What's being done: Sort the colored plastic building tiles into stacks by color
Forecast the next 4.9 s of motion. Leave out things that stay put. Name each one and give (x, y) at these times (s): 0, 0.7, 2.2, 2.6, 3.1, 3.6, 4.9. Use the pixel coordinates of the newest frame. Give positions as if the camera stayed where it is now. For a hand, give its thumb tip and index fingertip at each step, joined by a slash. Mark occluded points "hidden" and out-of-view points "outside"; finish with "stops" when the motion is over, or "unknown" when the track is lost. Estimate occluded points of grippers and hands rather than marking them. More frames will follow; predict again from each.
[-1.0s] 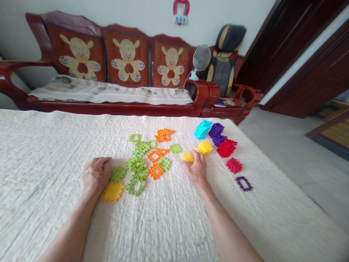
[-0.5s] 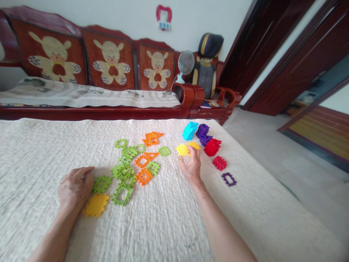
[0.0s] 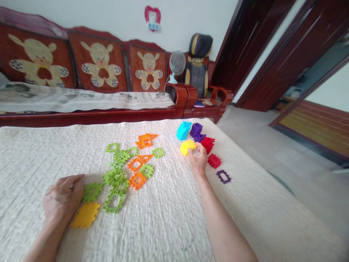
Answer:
yellow square tile: (86, 215) (86, 215) (86, 215) (88, 213) (91, 218) (117, 213) (156, 198)
left hand: (79, 180)/(84, 178) (82, 179)/(83, 178) (69, 188)/(80, 178) (73, 227)/(87, 210) (86, 226)/(95, 216) (111, 224)/(114, 207) (129, 216)/(138, 206)
right hand: (190, 149)/(195, 143) (188, 147)/(194, 141) (164, 163)/(161, 162) (146, 207)/(140, 195) (143, 217)/(137, 212) (144, 214)/(138, 202) (156, 204)/(160, 189)

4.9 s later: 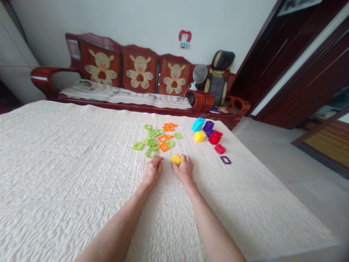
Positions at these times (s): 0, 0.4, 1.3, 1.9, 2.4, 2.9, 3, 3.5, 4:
yellow square tile: (176, 159) (176, 158) (185, 153) (205, 133) (201, 134) stops
left hand: (159, 163)/(164, 160) (159, 163)/(164, 160) (170, 155)/(172, 155) stops
right hand: (175, 162)/(178, 155) (174, 161)/(181, 153) (184, 157)/(187, 150) (203, 135)/(209, 131) (201, 135)/(206, 131) (200, 135)/(205, 131) (200, 135)/(205, 131) (182, 139)/(179, 133) (180, 142)/(177, 138)

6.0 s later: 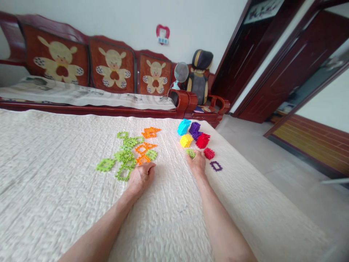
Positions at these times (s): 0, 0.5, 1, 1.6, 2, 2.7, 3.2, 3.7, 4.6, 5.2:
orange square frame tile: (143, 161) (143, 161) (143, 161) (143, 161) (143, 161) (143, 161) (143, 161) (151, 165) (164, 171) (164, 171)
bunch of green tiles: (125, 159) (125, 159) (125, 159) (125, 159) (125, 159) (126, 161) (132, 162) (138, 163) (140, 167) (140, 167)
left hand: (150, 169)/(155, 167) (150, 169)/(155, 167) (150, 169)/(156, 167) (150, 169)/(156, 167) (150, 169)/(155, 168) (121, 154)/(123, 149) (127, 156)/(130, 153) (129, 155)/(132, 153) (122, 158)/(127, 153) (138, 134)/(136, 132)
right hand: (188, 154)/(192, 152) (178, 155)/(175, 150) (174, 157)/(171, 154) stops

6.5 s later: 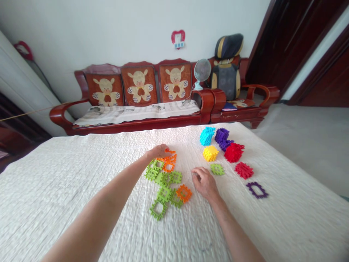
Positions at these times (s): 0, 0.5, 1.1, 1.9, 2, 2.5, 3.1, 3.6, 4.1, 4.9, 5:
orange round-hole tile: hidden hidden hidden hidden hidden (154, 164) (154, 164) (154, 164) (154, 164) (153, 162) (162, 161)
bunch of green tiles: (163, 181) (153, 187) stops
bunch of orange tiles: (169, 158) (162, 167) stops
left hand: (171, 155)/(169, 153) (153, 157)/(155, 156) (143, 173)/(147, 169) (142, 173)/(147, 172) (142, 173)/(147, 172) (142, 172)/(147, 171) (140, 174)/(145, 171) (141, 173)/(146, 170) (136, 170)/(141, 167) (131, 169)/(134, 165) (131, 169)/(134, 165)
right hand: (195, 175)/(191, 173) (195, 175)/(191, 173) (197, 176)/(192, 173) (171, 169)/(170, 163) (173, 170)/(172, 163) (183, 169)/(181, 171) (185, 170)/(183, 172) (183, 169)/(181, 170) (183, 171)/(181, 171) (155, 168)/(148, 158) (159, 166)/(157, 155)

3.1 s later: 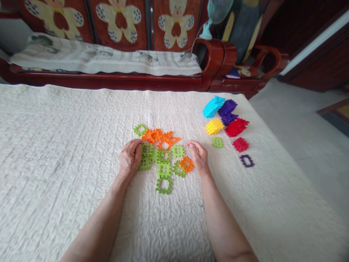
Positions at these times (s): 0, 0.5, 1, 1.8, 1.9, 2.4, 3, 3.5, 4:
green window-pattern tile: (178, 151) (178, 151) (178, 151) (178, 151) (178, 151) (178, 151) (177, 150) (200, 148) (198, 148)
orange round-hole tile: (154, 135) (154, 135) (154, 135) (153, 133) (164, 133) (189, 143) (187, 140) stops
left hand: (139, 145)/(144, 142) (139, 144)/(144, 141) (133, 141)/(137, 137) (125, 140)/(128, 134) stops
right hand: (191, 144)/(186, 145) (188, 143)/(184, 143) (188, 144)/(184, 143) (156, 139)/(148, 129) (162, 139)/(159, 126) (186, 146)/(187, 138) (173, 156)/(177, 144) (201, 154)/(195, 140) (196, 151)/(200, 143)

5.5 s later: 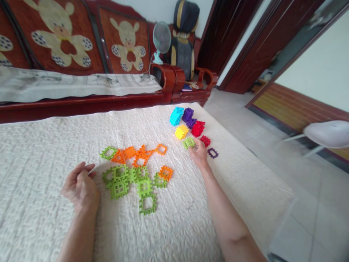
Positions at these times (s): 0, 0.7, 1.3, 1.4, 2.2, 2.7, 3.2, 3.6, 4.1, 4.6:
orange square frame tile: (166, 172) (166, 172) (166, 172) (166, 172) (163, 175) (161, 162) stops
green square frame tile: (160, 180) (160, 180) (160, 180) (160, 180) (160, 180) (160, 180) (155, 176) (170, 167) (176, 160) (184, 149)
right hand: (190, 147)/(194, 139) (186, 148)/(190, 141) (188, 150)/(190, 141) (188, 150)/(190, 141) (167, 183)/(157, 177) (162, 160)/(154, 157) (152, 183)/(148, 170) (173, 174)/(163, 161) (174, 166)/(178, 153) (184, 155)/(187, 145)

